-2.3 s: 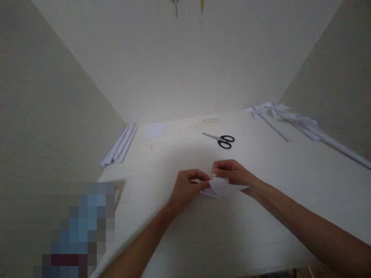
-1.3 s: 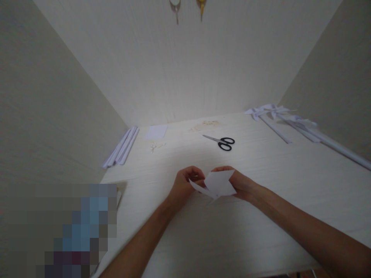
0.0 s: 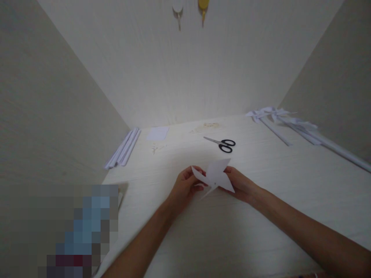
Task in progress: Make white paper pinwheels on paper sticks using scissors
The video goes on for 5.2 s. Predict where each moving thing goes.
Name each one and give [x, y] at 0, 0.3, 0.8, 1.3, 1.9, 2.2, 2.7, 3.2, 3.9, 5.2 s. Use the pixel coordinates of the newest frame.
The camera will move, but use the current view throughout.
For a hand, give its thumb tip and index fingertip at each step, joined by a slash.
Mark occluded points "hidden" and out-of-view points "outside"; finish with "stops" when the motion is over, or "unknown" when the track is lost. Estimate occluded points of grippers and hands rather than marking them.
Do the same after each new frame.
white paper pinwheel head: [215, 178] [215, 173] [214, 175] [212, 177] [210, 178] [207, 175] [210, 179] [216, 179] [216, 173] [218, 166]
rolled white paper stick: hidden hidden hidden hidden hidden hidden hidden hidden [118, 145] [188, 224]
left hand: [205, 173]/[202, 172] [207, 176]/[200, 164] [210, 178]/[198, 160] [210, 178]/[202, 163] [204, 175]/[207, 176] [205, 177]/[211, 179] [207, 179]/[209, 181] [179, 148]/[177, 148] [145, 131]/[142, 129] [212, 182]/[214, 168]
right hand: [211, 176]/[209, 175] [214, 171]/[212, 170] [215, 170]/[215, 173] [214, 174]/[214, 177] [213, 174]/[213, 177] [212, 176]/[214, 178] [215, 184]/[212, 177] [217, 183]/[215, 178] [219, 175]/[213, 170] [221, 169]/[217, 167]

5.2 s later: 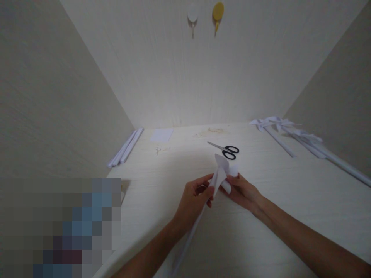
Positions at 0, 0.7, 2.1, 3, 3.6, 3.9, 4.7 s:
white paper pinwheel head: [223, 173] [219, 176] [263, 128] [268, 127] hidden hidden hidden
rolled white paper stick: [192, 230] [204, 231] [297, 154] [297, 156] [305, 161] stops
left hand: [216, 189]/[218, 174] [220, 191]/[220, 194] [205, 178]/[201, 170] [203, 176]/[200, 172] [205, 179]/[203, 176] [180, 146]/[181, 144] [167, 138]/[165, 133]

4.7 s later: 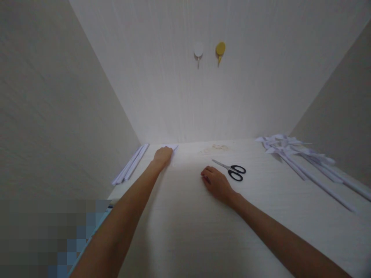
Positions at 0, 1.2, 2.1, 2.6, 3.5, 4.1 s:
square white paper sheet: [169, 148] [218, 220] [218, 238] [226, 243] [232, 249] [236, 253]
left hand: [173, 154]/[171, 149] [218, 219]/[214, 224] [216, 217]/[215, 226] [229, 234]/[232, 245] [228, 233]/[220, 250] [231, 237]/[222, 255]
right hand: [205, 177]/[201, 179] [232, 251]/[224, 227] [235, 257]/[223, 259] [226, 225]/[230, 231] [229, 229]/[232, 230] [228, 231]/[232, 237]

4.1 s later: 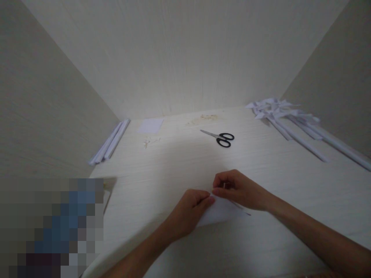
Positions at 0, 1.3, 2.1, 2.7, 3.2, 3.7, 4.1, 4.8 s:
square white paper sheet: [219, 209] [210, 173] [204, 169] [210, 175] [212, 185] [209, 180] [209, 182] [203, 183]
left hand: [215, 197]/[206, 213] [225, 204]/[216, 173] [206, 202]/[195, 171] [201, 187]/[205, 176] [216, 225]/[213, 187] [213, 228]/[213, 190] [203, 207]/[206, 184] [201, 190]/[204, 180]
right hand: [212, 193]/[216, 197] [207, 172]/[203, 168] [220, 189]/[214, 166] [222, 182]/[215, 183] [220, 189]/[218, 192] [203, 175]/[201, 170] [203, 173]/[203, 169] [211, 182]/[206, 181]

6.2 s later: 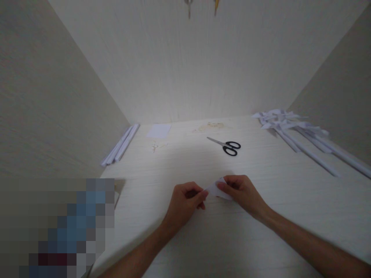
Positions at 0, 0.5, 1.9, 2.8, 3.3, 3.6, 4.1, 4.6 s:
square white paper sheet: [216, 190] [220, 194] [198, 180] [200, 175] [197, 176] [199, 178] stops
black-handled scissors: [225, 145] [225, 145] [225, 145] [230, 151] [223, 191] stops
left hand: [209, 192]/[205, 201] [212, 195]/[204, 205] [198, 178]/[203, 177] [209, 166]/[210, 169] [209, 169]/[209, 167] [211, 170]/[212, 170] stops
right hand: [216, 184]/[219, 194] [221, 179]/[224, 188] [207, 188]/[207, 197] [231, 159]/[228, 165] [225, 197]/[229, 208] [224, 199]/[229, 209] stops

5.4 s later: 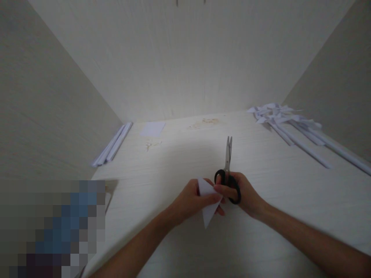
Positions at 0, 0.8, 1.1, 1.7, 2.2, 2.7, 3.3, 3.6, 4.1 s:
square white paper sheet: [209, 201] [215, 188] [217, 190] [214, 177] [213, 182] [209, 182] [203, 173] [185, 152] [186, 144]
black-handled scissors: [227, 173] [235, 167] [231, 177] [248, 162] [241, 170] [242, 165] [240, 169] [237, 168] [225, 182]
left hand: [223, 196]/[221, 196] [218, 191]/[215, 178] [221, 193]/[216, 179] [205, 183]/[204, 167] [201, 171]/[204, 167] [206, 177]/[200, 170] [204, 173]/[198, 165] [188, 151]/[183, 145] [186, 145]/[184, 136]
right hand: [212, 188]/[219, 190] [214, 185]/[222, 178] [211, 194]/[218, 182] [228, 166]/[224, 166] [218, 178]/[222, 174] [221, 167]/[227, 173] [217, 175]/[222, 174] [227, 175]/[226, 187] [221, 192]/[227, 200]

